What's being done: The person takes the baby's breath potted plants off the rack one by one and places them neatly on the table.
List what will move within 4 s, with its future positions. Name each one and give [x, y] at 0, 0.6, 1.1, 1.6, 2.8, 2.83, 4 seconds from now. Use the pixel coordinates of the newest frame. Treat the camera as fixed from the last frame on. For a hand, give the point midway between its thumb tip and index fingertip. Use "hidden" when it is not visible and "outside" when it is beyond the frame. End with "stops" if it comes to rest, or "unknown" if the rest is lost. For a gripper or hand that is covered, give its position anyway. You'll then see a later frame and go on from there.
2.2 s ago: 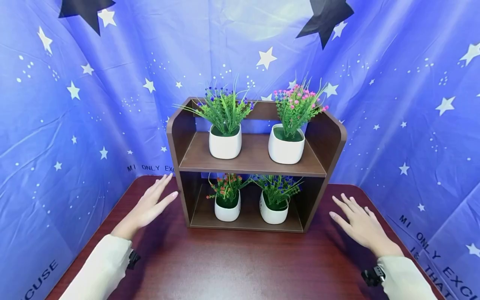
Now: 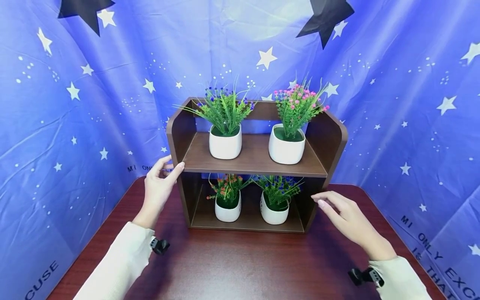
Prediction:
right hand: [321, 201] [310, 187] [307, 169] [307, 154] [299, 131] [299, 130] [295, 134]

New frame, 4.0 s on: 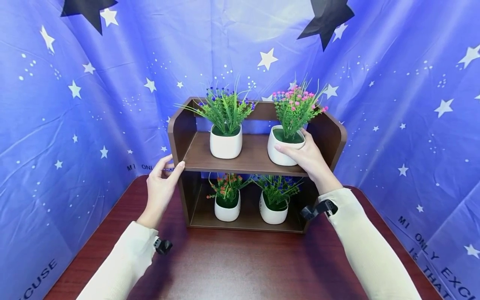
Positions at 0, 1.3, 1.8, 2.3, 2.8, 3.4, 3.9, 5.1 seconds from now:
pink flowering plant in white pot: [288, 134] [297, 142] [305, 148] [316, 155] [328, 160] [341, 168] [358, 170] [368, 172]
right hand: [295, 135] [300, 147] [308, 156] [317, 163] [329, 172] [345, 184] [364, 189] [369, 182]

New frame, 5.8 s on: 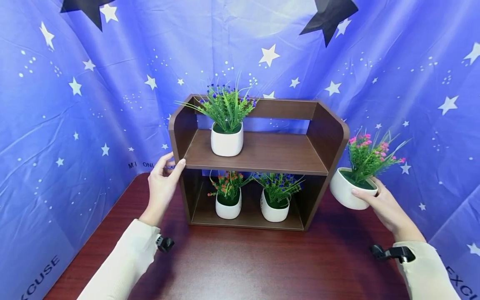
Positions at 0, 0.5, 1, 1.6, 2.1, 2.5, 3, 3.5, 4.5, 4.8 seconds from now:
pink flowering plant in white pot: [360, 175] [358, 182] [351, 187] [346, 192] [351, 202] [358, 214] [364, 229] [373, 238] [381, 248] [381, 248]
right hand: [366, 183] [363, 188] [350, 190] [348, 194] [356, 204] [365, 217] [371, 233] [383, 241] [387, 259] [386, 259]

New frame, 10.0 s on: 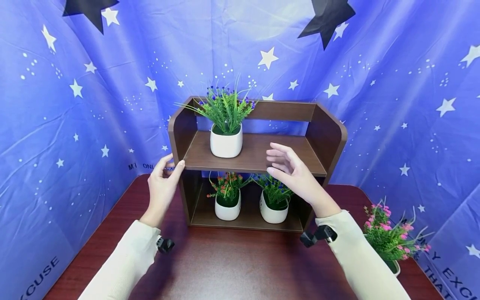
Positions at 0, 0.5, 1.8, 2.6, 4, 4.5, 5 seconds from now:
purple flowering plant in white pot: [227, 128] [227, 128] [226, 128] [226, 129] [235, 140] [245, 147] [256, 152]
right hand: [273, 157] [249, 144] [235, 129] [232, 131] [240, 144] [251, 154] [262, 161]

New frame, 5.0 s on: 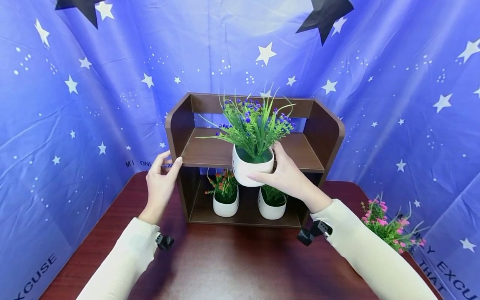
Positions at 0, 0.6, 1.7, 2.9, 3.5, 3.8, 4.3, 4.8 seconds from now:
purple flowering plant in white pot: [253, 149] [268, 158] [296, 182] [323, 219] [327, 232] [327, 238] [324, 242] [323, 244]
right hand: [260, 158] [274, 163] [304, 186] [332, 226] [338, 241] [339, 249] [334, 246] [332, 255]

